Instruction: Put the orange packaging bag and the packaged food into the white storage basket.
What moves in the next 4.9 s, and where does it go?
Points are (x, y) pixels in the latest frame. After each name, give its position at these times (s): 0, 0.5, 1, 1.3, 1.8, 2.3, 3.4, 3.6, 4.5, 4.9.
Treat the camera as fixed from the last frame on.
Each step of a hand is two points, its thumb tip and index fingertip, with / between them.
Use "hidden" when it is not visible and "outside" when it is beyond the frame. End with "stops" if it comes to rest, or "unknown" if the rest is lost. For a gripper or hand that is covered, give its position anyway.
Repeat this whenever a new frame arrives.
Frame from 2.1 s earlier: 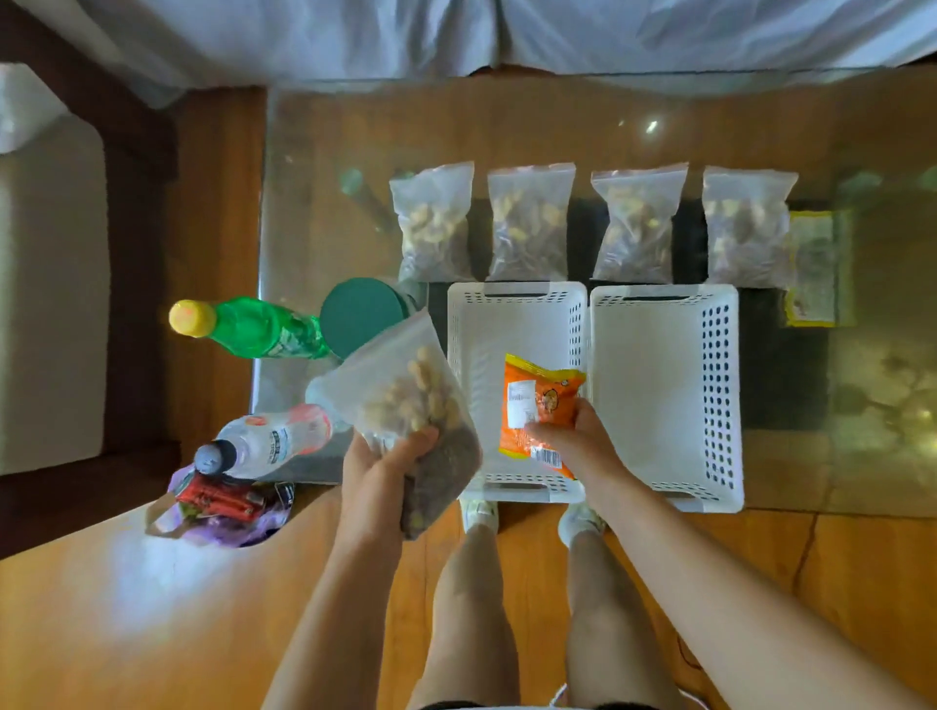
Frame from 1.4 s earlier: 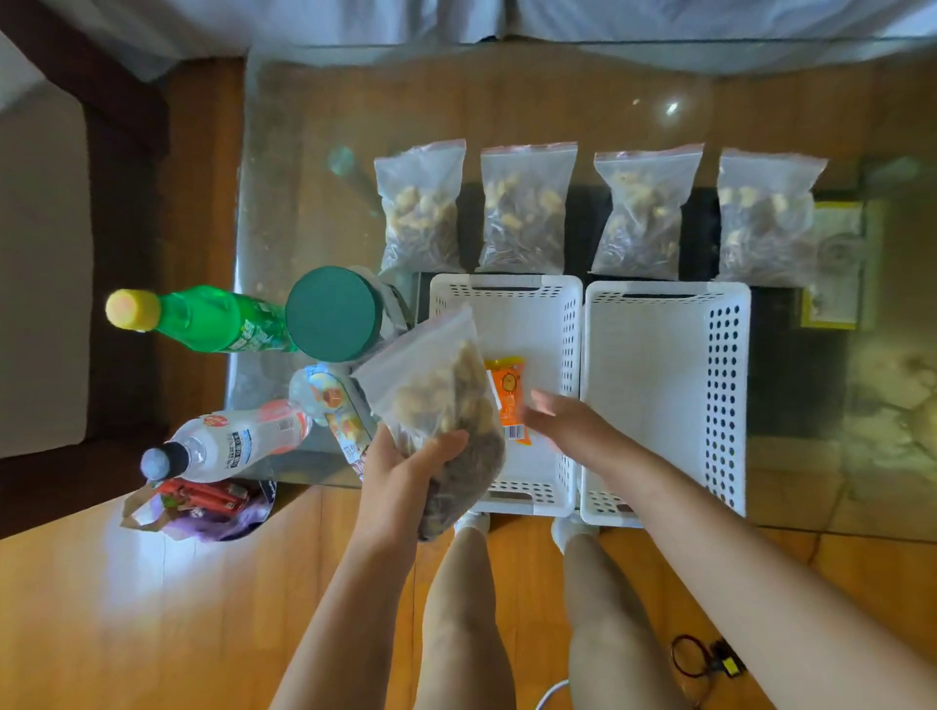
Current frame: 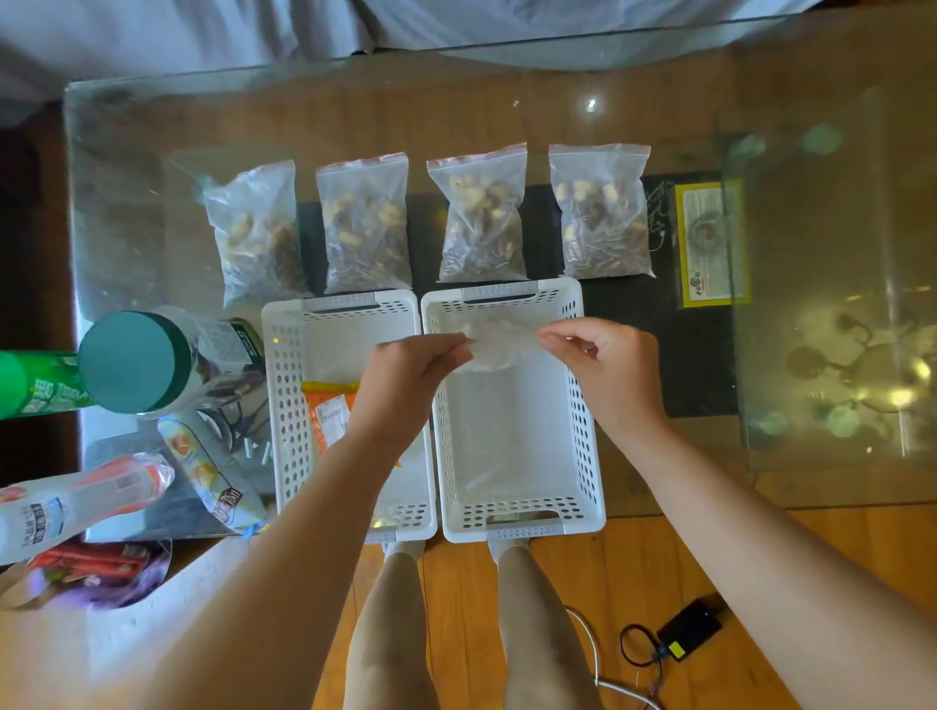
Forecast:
clear zip bag of nuts: (501, 345) (477, 309) stops
clear zip bag of nuts: (480, 214) (480, 214) (480, 214) (480, 214) (490, 232) (522, 194) (522, 187) (562, 166) (490, 378) (489, 372)
clear zip bag of nuts: (602, 211) (602, 211) (602, 211) (602, 211) (607, 221) (646, 227) (670, 225) (698, 268) (502, 443) (489, 440)
left hand: (464, 348)/(465, 334) (443, 279)/(449, 277) (408, 235)/(419, 229) (486, 180)/(485, 132) (508, 202)/(494, 177) (515, 199)/(500, 182) (512, 148)/(515, 145) (523, 115)/(526, 134) (463, 377)/(466, 350) (464, 354)/(463, 345)
right hand: (543, 333)/(537, 325) (521, 275)/(512, 260) (557, 196)/(549, 195) (591, 159)/(599, 110) (608, 195)/(614, 179) (651, 228)/(675, 223) (695, 227)/(704, 245) (744, 278)/(734, 291) (500, 443)/(529, 390) (492, 440)/(507, 408)

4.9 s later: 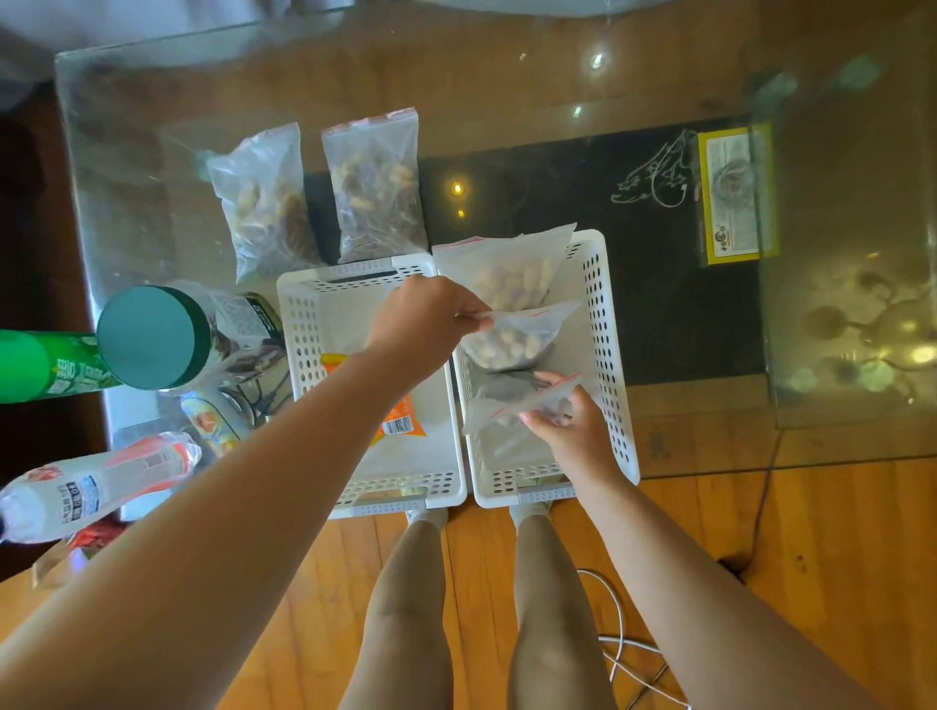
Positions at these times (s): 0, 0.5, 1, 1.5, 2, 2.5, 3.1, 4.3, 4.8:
clear zip bag of nuts: (262, 202) (262, 202) (262, 202) (262, 202) (263, 212) (291, 164) (357, 198) (505, 419) (585, 504)
clear zip bag of nuts: (376, 186) (376, 186) (376, 186) (376, 186) (366, 190) (416, 124) (476, 160) (777, 331) (744, 442)
left hand: (489, 317)/(487, 308) (479, 302)/(483, 296) (302, 159)/(324, 163) (267, 137)/(254, 117) (240, 151)/(243, 149) (263, 131)/(267, 107) (326, 179)/(324, 207) (471, 392)/(493, 359) (571, 523)/(579, 506)
right hand: (519, 405)/(533, 372) (512, 388)/(535, 356) (411, 138)/(410, 124) (360, 162)/(348, 118) (365, 132)/(367, 138) (444, 106)/(433, 100) (513, 145)/(509, 160) (832, 311)/(825, 324) (783, 424)/(776, 424)

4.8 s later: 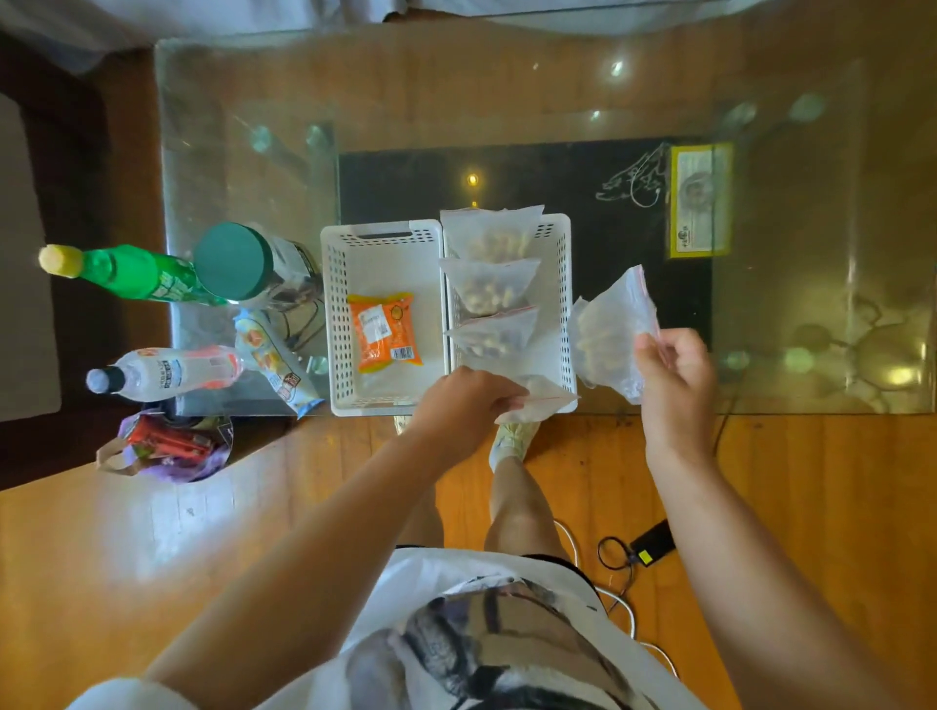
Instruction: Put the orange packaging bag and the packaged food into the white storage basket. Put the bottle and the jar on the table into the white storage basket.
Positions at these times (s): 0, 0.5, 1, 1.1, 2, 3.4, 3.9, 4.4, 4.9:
clear zip bag of nuts: (530, 398) (511, 381) stops
clear zip bag of nuts: (615, 335) (588, 327) (586, 316) (578, 314) (557, 317) (544, 313) stops
clear zip bag of nuts: (493, 332) (493, 332) (520, 327) (520, 325) (514, 334) (496, 334) stops
light blue snack packet: (275, 362) (275, 362) (275, 362) (275, 362) (275, 362) (246, 345) (228, 358) (339, 331) (390, 301)
clear drink bottle with black cap: (168, 373) (168, 373) (168, 373) (168, 373) (168, 373) (147, 369) (145, 368) (202, 349) (231, 342)
left hand: (514, 396)/(523, 392) (476, 384)/(495, 391) (512, 328)/(523, 324) (509, 337)/(525, 332) (491, 337)/(518, 331) (158, 373)/(117, 344) (154, 365)/(124, 340) (209, 344)/(185, 325) (242, 339)/(211, 317)
right hand: (642, 329)/(641, 331) (614, 324)/(613, 328) (614, 312)/(611, 317) (604, 310)/(602, 316) (581, 317)/(575, 322) (271, 389)/(260, 370) (247, 388)/(246, 372) (365, 374)/(350, 354) (390, 359)/(410, 328)

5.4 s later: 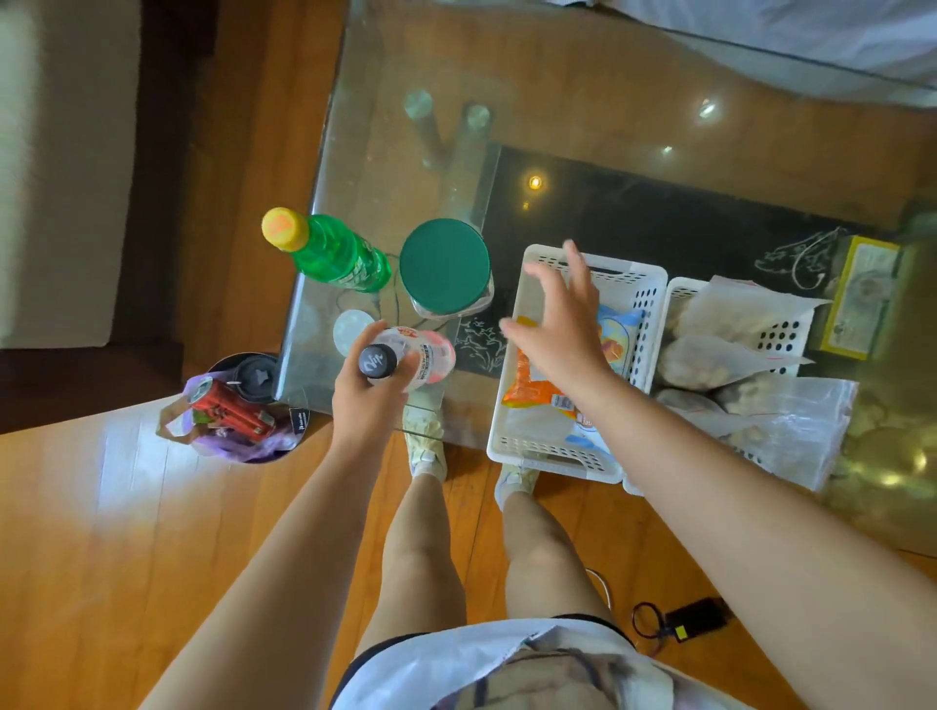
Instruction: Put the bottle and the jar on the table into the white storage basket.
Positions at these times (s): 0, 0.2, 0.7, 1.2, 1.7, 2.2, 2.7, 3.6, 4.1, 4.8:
clear drink bottle with black cap: (410, 357) (372, 359) (370, 279) (459, 275) (462, 285) (460, 283) (470, 276) stops
jar with green lid: (447, 269) (440, 267) (445, 356) (443, 379) (442, 380) (433, 379) (414, 390) (433, 398) (416, 390) (430, 393)
left hand: (414, 354)/(394, 321) (382, 360)/(360, 319) (398, 293)/(375, 233) (481, 281)/(468, 237) (449, 353)/(417, 313) (430, 359)/(417, 330) (414, 382)/(400, 340) (429, 419)/(410, 355) (418, 415)/(396, 409) (432, 378)/(397, 346)
right hand: (503, 317)/(522, 264) (422, 304)/(440, 202) (418, 391)/(452, 304) (419, 411)/(473, 341) (435, 378)/(462, 351) (438, 309)/(454, 237) (459, 291)/(495, 219) (437, 438)/(464, 404) (416, 388)/(426, 334) (470, 289)/(458, 254)

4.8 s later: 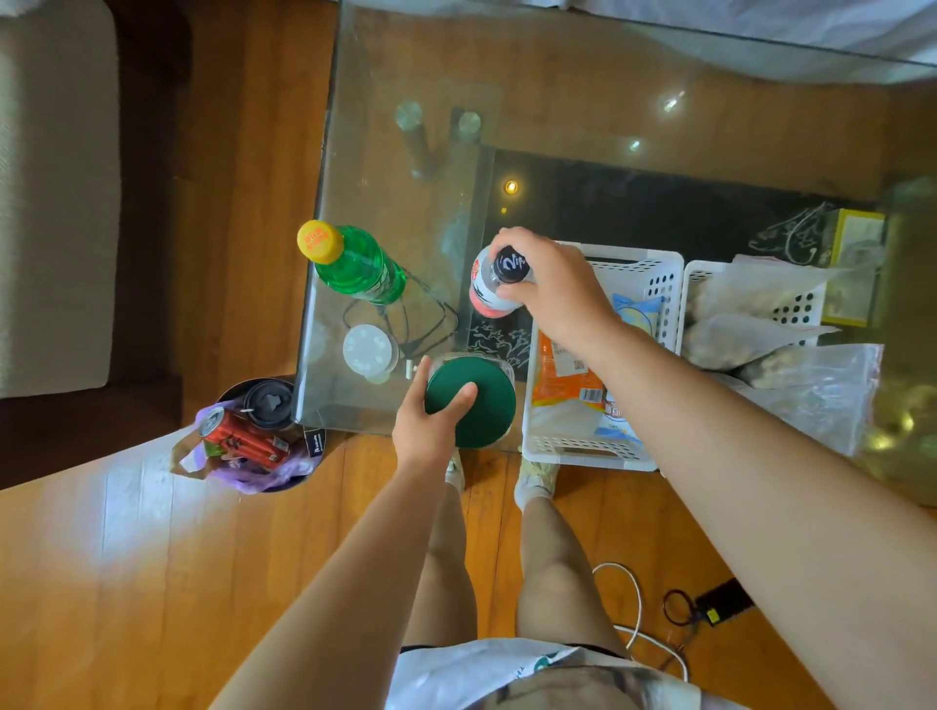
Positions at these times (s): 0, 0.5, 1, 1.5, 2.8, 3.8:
clear drink bottle with black cap: (498, 278) (509, 290) (509, 292) (513, 304) (520, 299) (519, 297)
jar with green lid: (471, 398) (480, 399) (480, 399) (480, 399) (478, 380) (477, 372)
green soda bottle with yellow cap: (354, 263) (354, 263) (421, 287) (462, 292) (453, 291) (453, 291)
left hand: (469, 383)/(426, 355) (393, 288)/(277, 267) (451, 266)/(438, 257) (475, 260)/(489, 264) (477, 392)/(449, 357) (474, 376)/(411, 342)
right hand: (504, 289)/(489, 255) (517, 299)/(506, 262) (524, 302)/(511, 264) (514, 310)/(514, 274) (502, 325)/(543, 254) (524, 335)/(552, 274)

